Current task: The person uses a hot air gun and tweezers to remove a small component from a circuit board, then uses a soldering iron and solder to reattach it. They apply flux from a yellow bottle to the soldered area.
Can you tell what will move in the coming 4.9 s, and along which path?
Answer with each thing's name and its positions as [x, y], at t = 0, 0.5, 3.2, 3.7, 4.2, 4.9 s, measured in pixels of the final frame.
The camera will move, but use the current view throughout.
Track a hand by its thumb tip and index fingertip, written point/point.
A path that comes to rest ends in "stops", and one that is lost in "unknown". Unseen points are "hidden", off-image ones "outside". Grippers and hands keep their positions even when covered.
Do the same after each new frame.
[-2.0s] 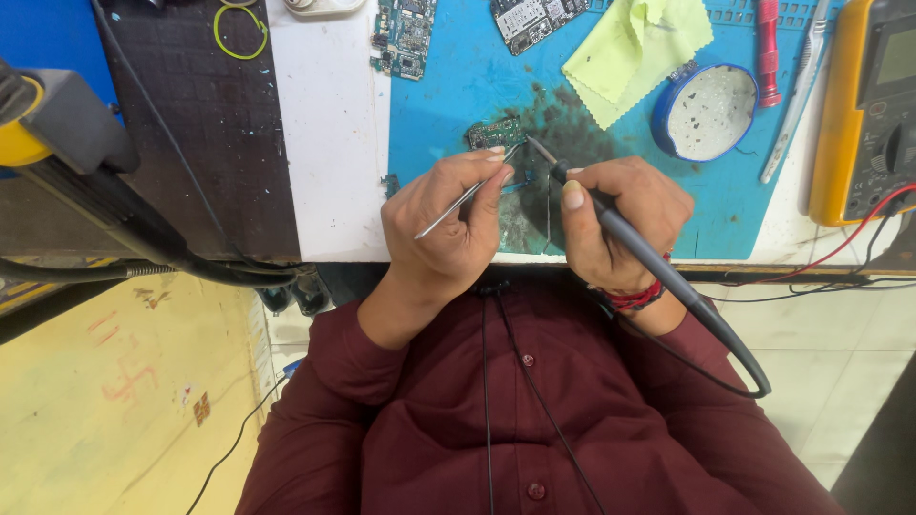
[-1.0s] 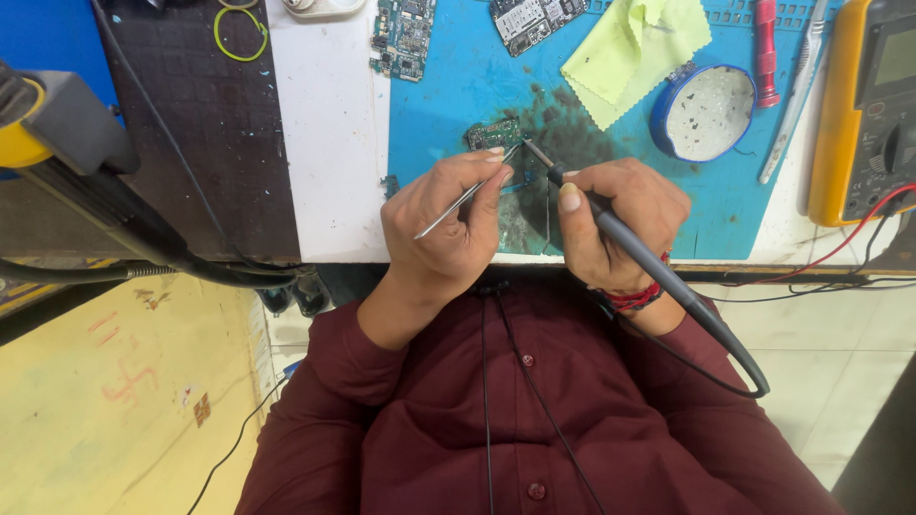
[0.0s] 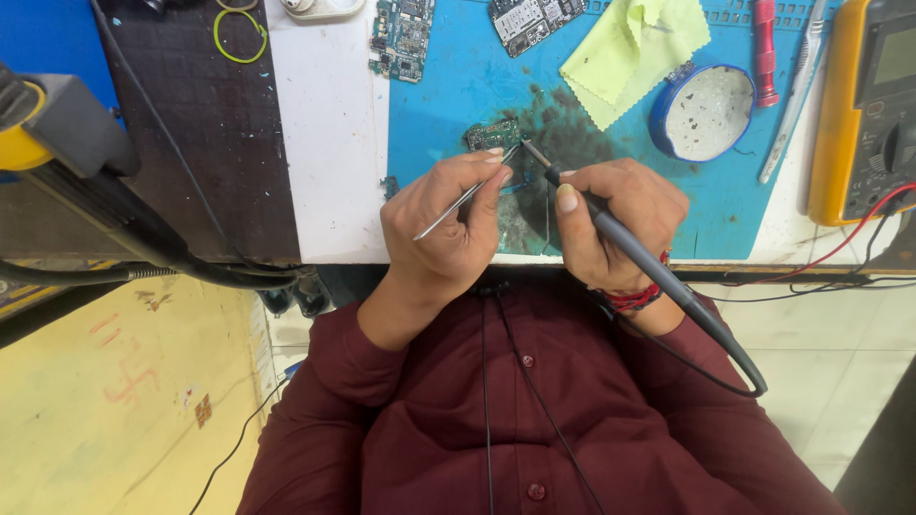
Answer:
metal tweezers: [465, 196] [464, 196] [390, 308] [405, 297] [364, 285] [456, 166]
left hand: [507, 170]/[489, 168] [505, 170]/[488, 168] [427, 285]/[409, 281] [436, 279]/[423, 274] [379, 272]/[386, 257] [469, 180]/[440, 131]

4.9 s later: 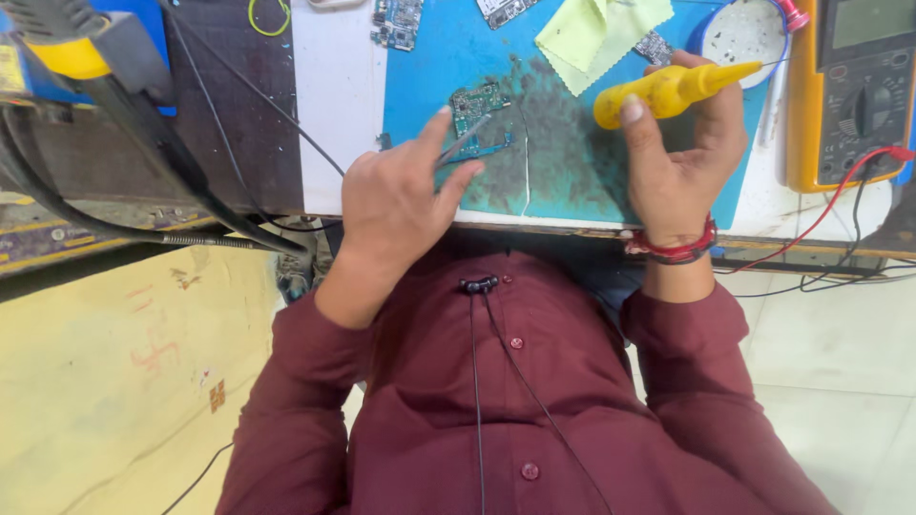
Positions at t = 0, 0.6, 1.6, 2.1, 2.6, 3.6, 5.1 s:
metal tweezers: [455, 147] hidden [327, 97] stops
green circuit board with long thin arm: [478, 114] [510, 132] [527, 129] [531, 131] stops
yellow flux bottle: [663, 93] [662, 100] [657, 179] [660, 171] [660, 168] [663, 158] [656, 166]
left hand: [469, 165]/[444, 119] [411, 106]/[400, 93] [507, 181]/[488, 140] [512, 182]/[495, 146] [517, 182]/[499, 149] [519, 180]/[501, 148] [503, 179]/[495, 160]
right hand: [628, 103]/[672, 65] [623, 109]/[671, 73] [641, 194]/[671, 158] [661, 188]/[674, 157] [670, 187]/[673, 156] [689, 176]/[679, 159] [672, 184]/[677, 160]

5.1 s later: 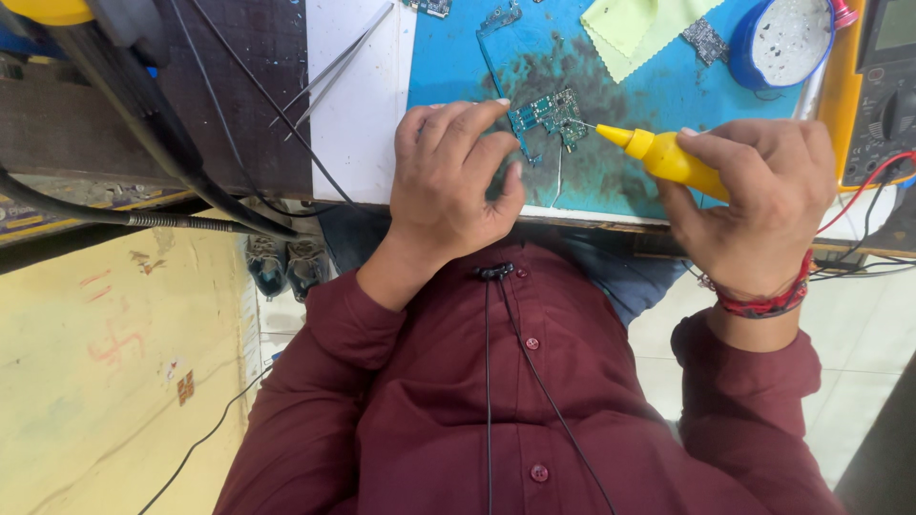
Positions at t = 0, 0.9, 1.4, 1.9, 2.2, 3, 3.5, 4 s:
yellow flux bottle: [670, 159] [664, 182] [670, 183] [663, 179] stops
left hand: [514, 165]/[508, 146] [513, 163]/[510, 149] [518, 165]/[514, 143] [517, 163]/[513, 141] [511, 160]/[509, 134] [497, 154]/[503, 117] [512, 155]/[509, 129] [512, 154]/[508, 130]
right hand: [683, 177]/[694, 154] [653, 194]/[682, 162] [664, 200]/[685, 166] [660, 197]/[679, 163] [661, 197]/[681, 164] [667, 193]/[682, 164] stops

